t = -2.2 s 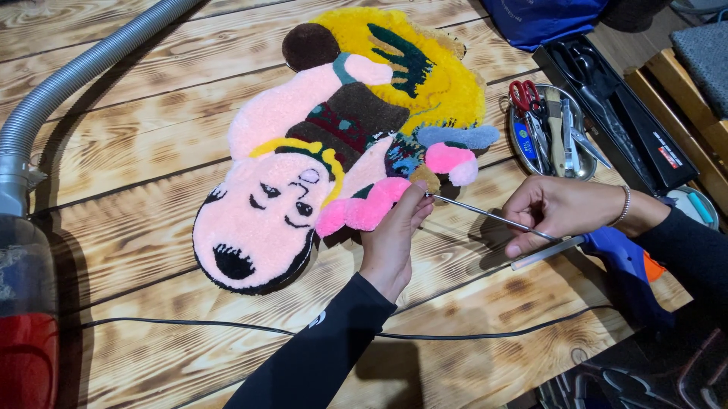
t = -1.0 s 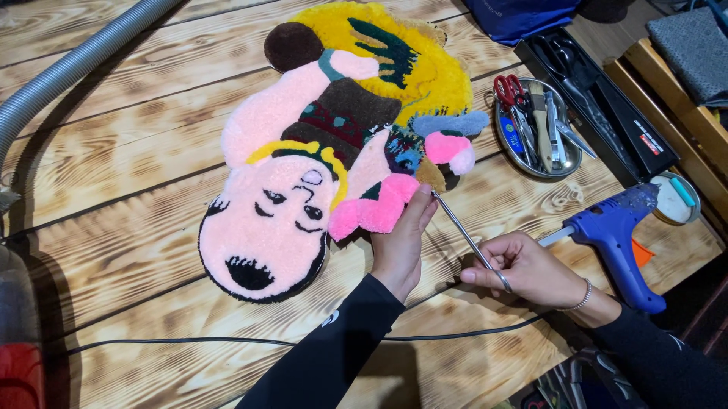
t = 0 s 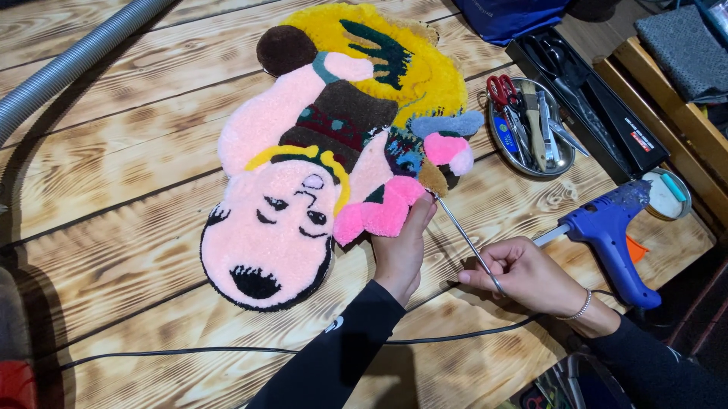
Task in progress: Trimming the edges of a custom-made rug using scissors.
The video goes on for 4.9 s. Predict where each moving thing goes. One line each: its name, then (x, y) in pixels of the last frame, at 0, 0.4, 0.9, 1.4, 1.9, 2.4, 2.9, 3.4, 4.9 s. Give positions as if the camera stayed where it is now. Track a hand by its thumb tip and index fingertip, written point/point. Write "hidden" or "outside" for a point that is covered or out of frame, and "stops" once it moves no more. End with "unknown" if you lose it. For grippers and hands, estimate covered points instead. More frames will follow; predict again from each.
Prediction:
colorful tufted child-figure rug: (336, 144) (336, 144) (337, 145) (337, 147) (328, 140) (312, 168) (313, 154) (321, 135) (317, 141)
long silver scissors: (470, 245) (469, 242) (469, 241) (471, 241) (486, 299) (486, 299) (486, 299) (472, 262) (460, 196)
left hand: (426, 199)/(419, 186) (427, 200)/(420, 188) (429, 201)/(422, 191) (427, 201)/(421, 194) (397, 155)/(408, 158) (381, 157)/(397, 156) (386, 145)/(399, 144) (393, 151)/(402, 151) (390, 181)/(392, 177)
right hand: (465, 274)/(495, 288) (464, 276)/(499, 286) (463, 273)/(503, 283) (471, 282)/(512, 275) (420, 331)/(388, 325) outside outside (460, 265)/(458, 249) (429, 206)/(420, 206)

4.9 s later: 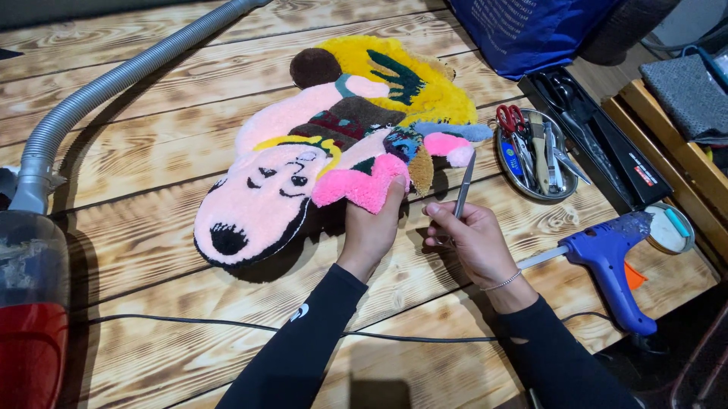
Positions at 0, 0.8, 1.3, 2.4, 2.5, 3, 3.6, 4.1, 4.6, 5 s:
long silver scissors: (462, 197) (454, 207) (448, 212) (478, 236) (476, 231) (475, 225) stops
left hand: (399, 181)/(401, 179) (410, 181)/(408, 180) (417, 179)/(411, 175) (429, 177)/(420, 167) (430, 177)/(421, 168) (430, 176)/(424, 168) stops
right hand: (434, 209)/(426, 209) (433, 220)/(421, 221) (447, 231)/(438, 230) (483, 284)/(502, 283) (481, 279)/(502, 280) (483, 272)/(492, 275) (485, 269)/(524, 269) (487, 267)/(531, 265) stops

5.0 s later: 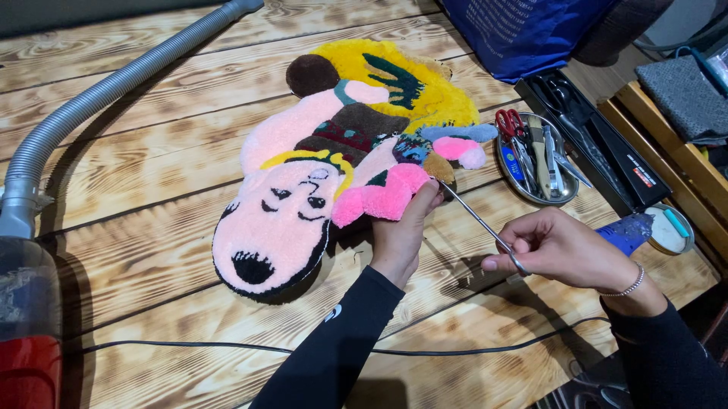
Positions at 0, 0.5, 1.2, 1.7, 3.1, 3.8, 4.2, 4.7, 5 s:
right hand: (489, 267)/(537, 263) (496, 262)/(547, 253) (491, 270)/(546, 262) (490, 267)/(546, 265) (483, 264)/(534, 267) (484, 273)/(535, 273) (479, 266)/(533, 272) (480, 265)/(528, 273) (482, 264)/(528, 275)

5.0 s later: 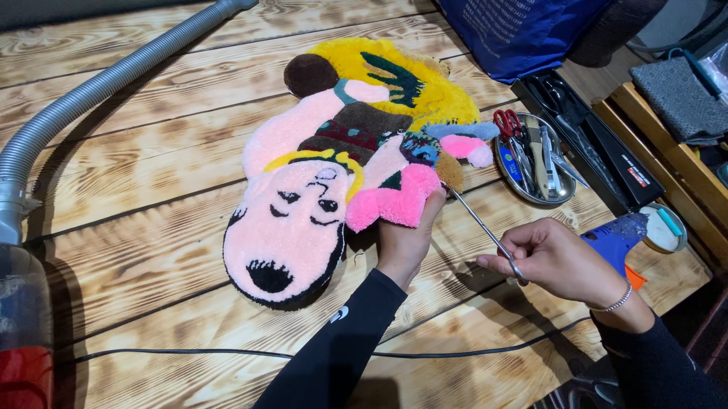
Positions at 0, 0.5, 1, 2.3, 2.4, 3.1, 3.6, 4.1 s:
right hand: (482, 265)/(527, 276) (476, 267)/(530, 270) (479, 262)/(518, 276) (480, 260)/(523, 268) (482, 263)/(533, 264) (475, 261)/(528, 262) (475, 253)/(523, 259) (480, 253)/(529, 256)

